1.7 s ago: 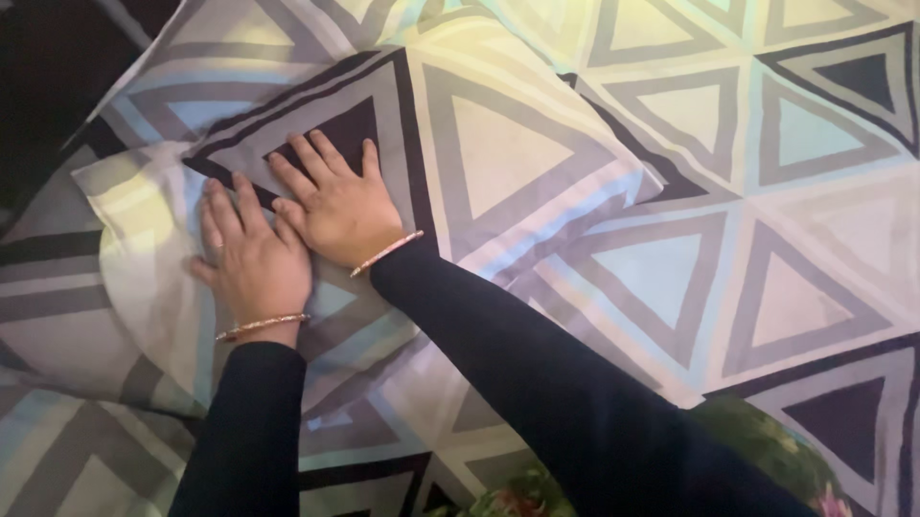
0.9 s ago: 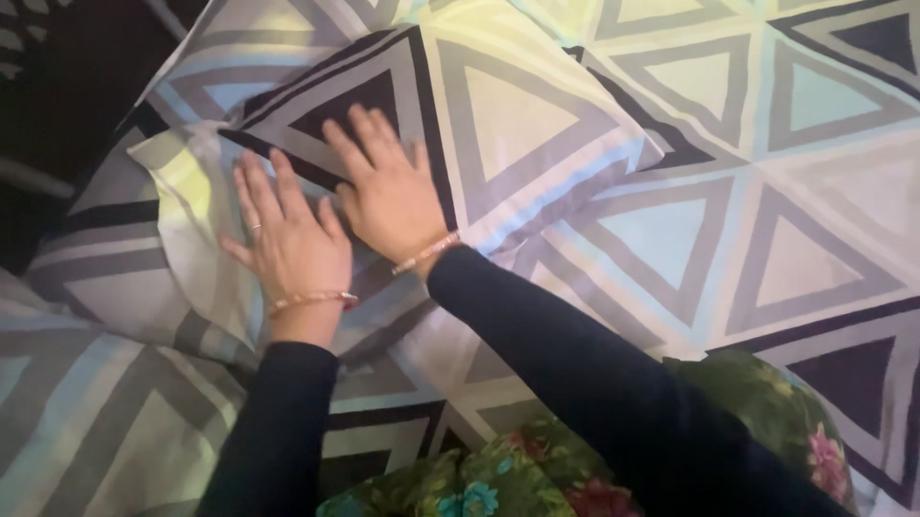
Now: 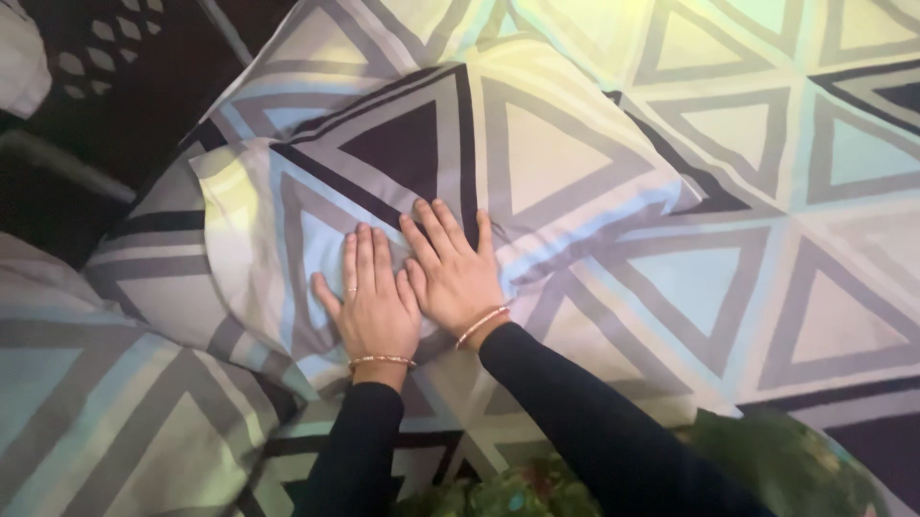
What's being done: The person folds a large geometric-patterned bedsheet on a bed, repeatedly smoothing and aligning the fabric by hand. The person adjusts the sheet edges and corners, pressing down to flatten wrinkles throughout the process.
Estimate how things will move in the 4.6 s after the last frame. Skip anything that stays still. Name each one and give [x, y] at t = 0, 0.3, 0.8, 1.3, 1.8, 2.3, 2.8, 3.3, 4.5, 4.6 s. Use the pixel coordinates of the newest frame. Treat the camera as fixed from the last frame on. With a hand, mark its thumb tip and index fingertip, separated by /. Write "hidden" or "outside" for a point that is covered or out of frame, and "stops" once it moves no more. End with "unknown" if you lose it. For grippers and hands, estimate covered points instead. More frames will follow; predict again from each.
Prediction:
triangle-patterned pillow: [431, 201] [440, 196] [440, 202] [448, 200] [442, 204] [445, 202] [439, 223] [446, 314] [425, 232] [443, 237]
left hand: [401, 270]/[376, 230] [396, 257]/[372, 217] [311, 278]/[304, 254] [321, 329]/[321, 326] [337, 316]/[343, 319] [347, 315]/[340, 327] [305, 337]/[266, 313] [371, 418]/[357, 390] [262, 272]/[266, 262] [302, 250]/[302, 220]
right hand: [409, 262]/[405, 215] [405, 249]/[399, 203] [413, 281]/[408, 237] [390, 370]/[391, 349] [367, 393]/[377, 377] [368, 409]/[379, 397] [406, 384]/[405, 375] [445, 424]/[437, 410] [411, 190]/[419, 171] [394, 192]/[392, 161]

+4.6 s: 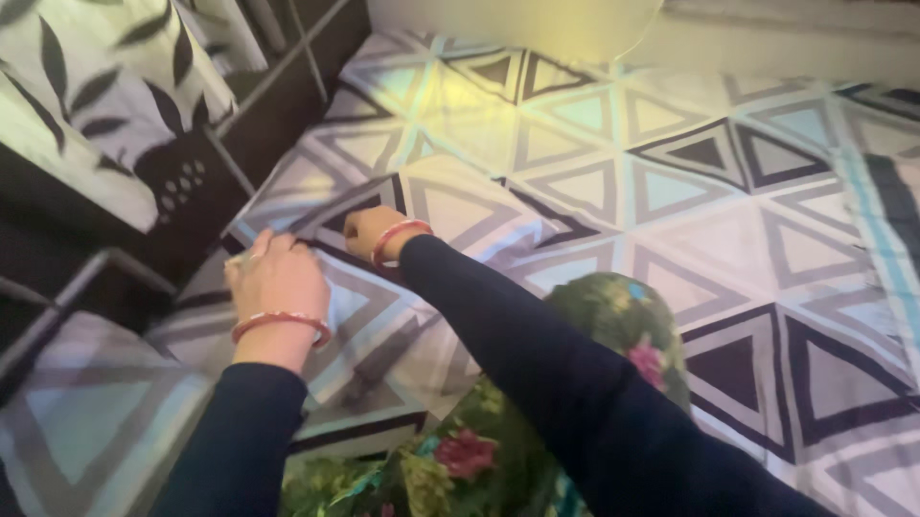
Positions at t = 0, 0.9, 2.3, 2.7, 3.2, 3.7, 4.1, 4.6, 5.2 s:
triangle-patterned pillow: [385, 261] [397, 242] [390, 251] [388, 252] [389, 237] [375, 182] [341, 133] [291, 136] [277, 163]
left hand: [306, 263]/[304, 253] [441, 305]/[427, 242] [428, 309]/[413, 275] [428, 304]/[412, 268] [413, 287]/[397, 234] [369, 210]/[343, 158] [324, 141]/[303, 105] [236, 98]/[217, 72] [267, 222]/[244, 233]
right hand: [355, 244]/[352, 229] [451, 259]/[455, 247] [435, 277]/[449, 292] [433, 269]/[435, 285] [425, 238]/[421, 249] [377, 156]/[373, 171] [336, 88]/[337, 110] [271, 95]/[268, 81] [332, 230]/[340, 238]

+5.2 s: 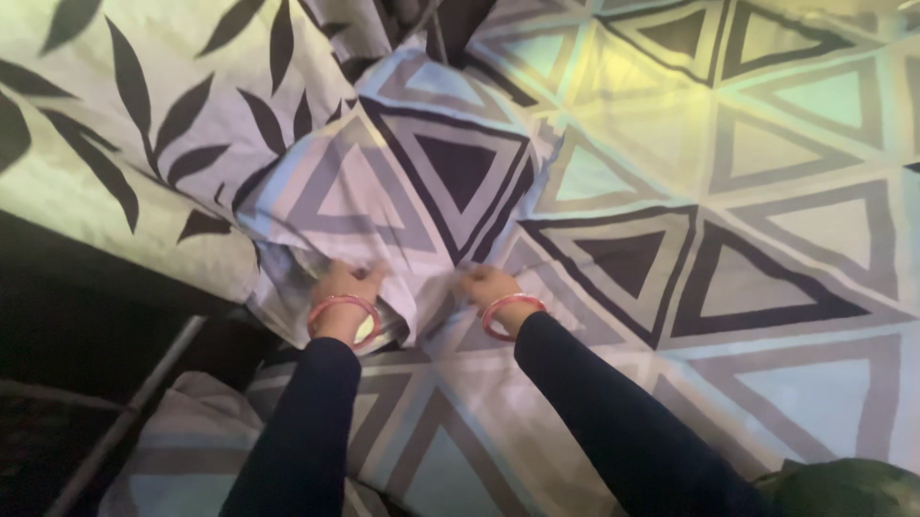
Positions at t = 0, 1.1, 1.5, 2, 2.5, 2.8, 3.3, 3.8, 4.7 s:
triangle-patterned pillow: [400, 187] [408, 196] [399, 214] [402, 208] [398, 210] [397, 205] [404, 204] stops
left hand: [385, 267]/[358, 274] [398, 300]/[402, 301] [387, 315]/[394, 301] [351, 311]/[342, 305] [348, 306]/[337, 300] [391, 277]/[386, 260] [388, 320]/[370, 326] [415, 317]/[418, 333] [412, 302]/[441, 299]
right hand: [460, 275]/[466, 280] [453, 293]/[459, 292] [434, 318]/[457, 288] [409, 299]/[419, 295] [400, 295]/[419, 305] [398, 290]/[414, 303] [408, 315]/[434, 320] [451, 333]/[459, 316] [472, 351]/[472, 330]

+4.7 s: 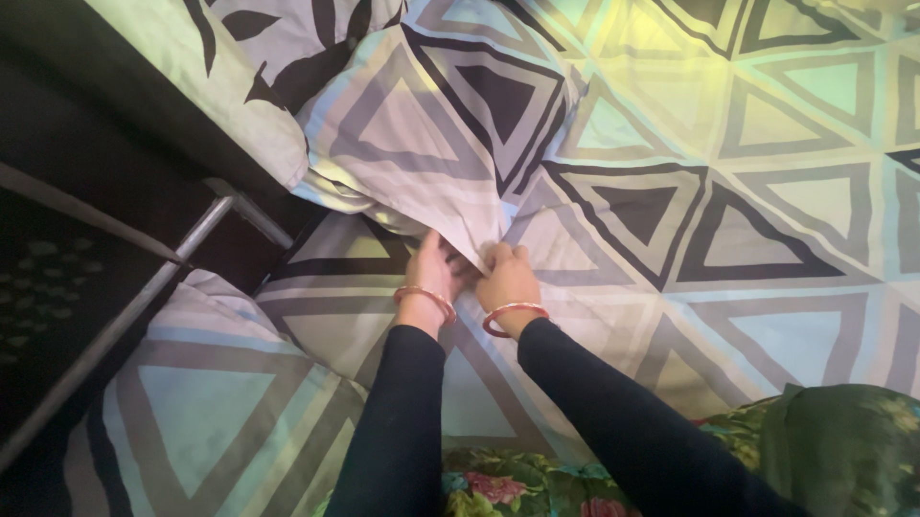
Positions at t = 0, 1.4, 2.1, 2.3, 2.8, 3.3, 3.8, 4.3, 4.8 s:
left hand: [434, 225]/[458, 228] [319, 183]/[338, 172] [363, 197]/[354, 181] [343, 165]/[367, 168] [321, 176]/[283, 171] [408, 205]/[373, 185] [389, 189]/[370, 148] [458, 157]/[442, 119] [491, 128]/[478, 95]
right hand: [487, 280]/[490, 259] [388, 189]/[393, 182] [390, 191]/[396, 192] [389, 195]/[395, 197] [429, 189]/[428, 183] [483, 228]/[496, 235] [486, 248]/[497, 249] [463, 158]/[465, 122] [499, 136]/[499, 99]

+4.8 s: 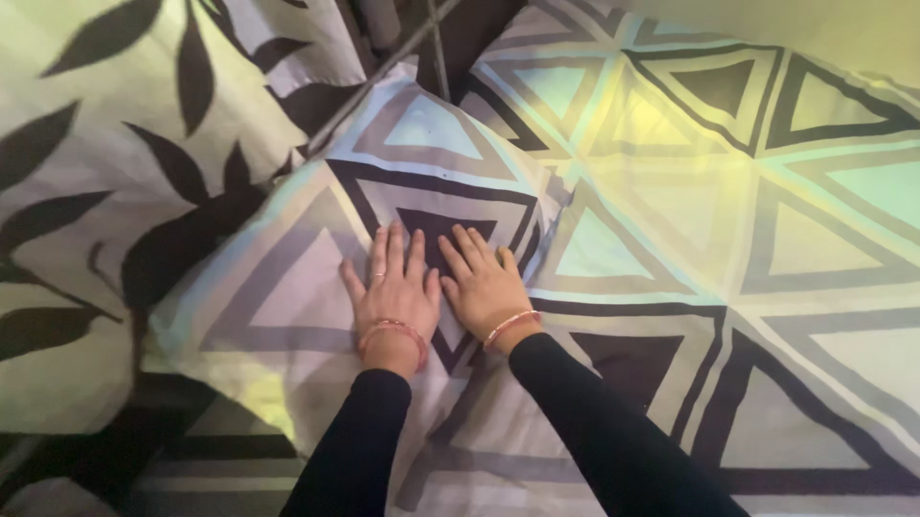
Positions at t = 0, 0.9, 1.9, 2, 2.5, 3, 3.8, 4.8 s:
triangle-patterned pillow: [367, 258] [390, 232] [381, 213] [382, 216] [386, 225] [383, 233] [410, 151] [406, 200]
left hand: [434, 270]/[419, 229] [431, 278]/[420, 238] [456, 214]/[447, 185] [456, 213]/[449, 184] [431, 165]/[432, 137] [428, 149]/[386, 103] [439, 35]/[414, 9] [441, 222]/[427, 179]
right hand: [445, 278]/[446, 233] [453, 285]/[449, 236] [455, 213]/[459, 172] [456, 211]/[462, 171] [459, 185]/[469, 155] [474, 166]/[480, 159] [511, 89]/[520, 102] [447, 211]/[463, 170]

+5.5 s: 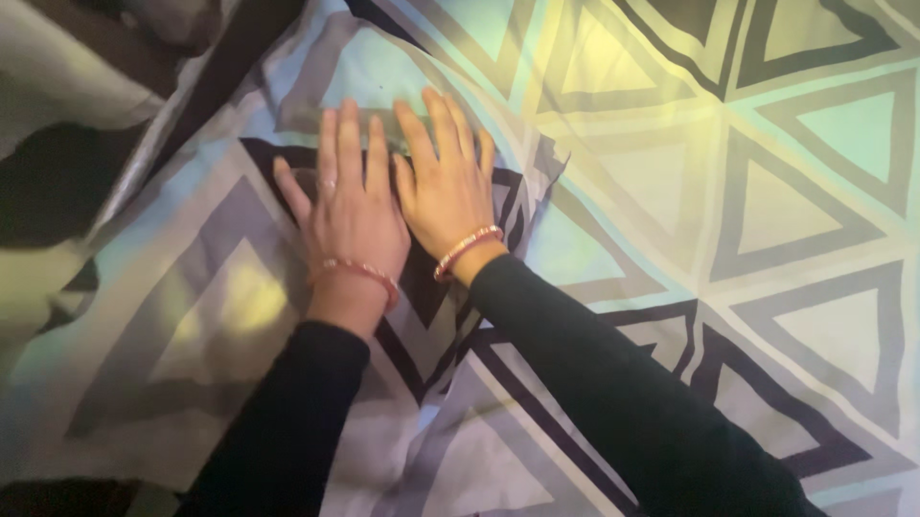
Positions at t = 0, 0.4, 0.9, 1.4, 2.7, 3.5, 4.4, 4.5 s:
triangle-patterned pillow: [295, 258] [313, 229] [317, 215] [322, 203] [330, 234] [331, 245] [329, 270] [320, 270]
left hand: [389, 180]/[372, 124] [415, 121]/[415, 76] [422, 131]/[417, 94] [427, 130]/[421, 94] [424, 123]/[419, 93] [426, 185]/[393, 131] [380, 286]/[323, 246] [375, 284]/[321, 244]
right hand: [401, 164]/[403, 110] [429, 114]/[430, 72] [431, 121]/[432, 76] [434, 123]/[433, 76] [431, 122]/[434, 77] [421, 114]/[426, 49] [379, 248]/[360, 196] [377, 247]/[358, 196]

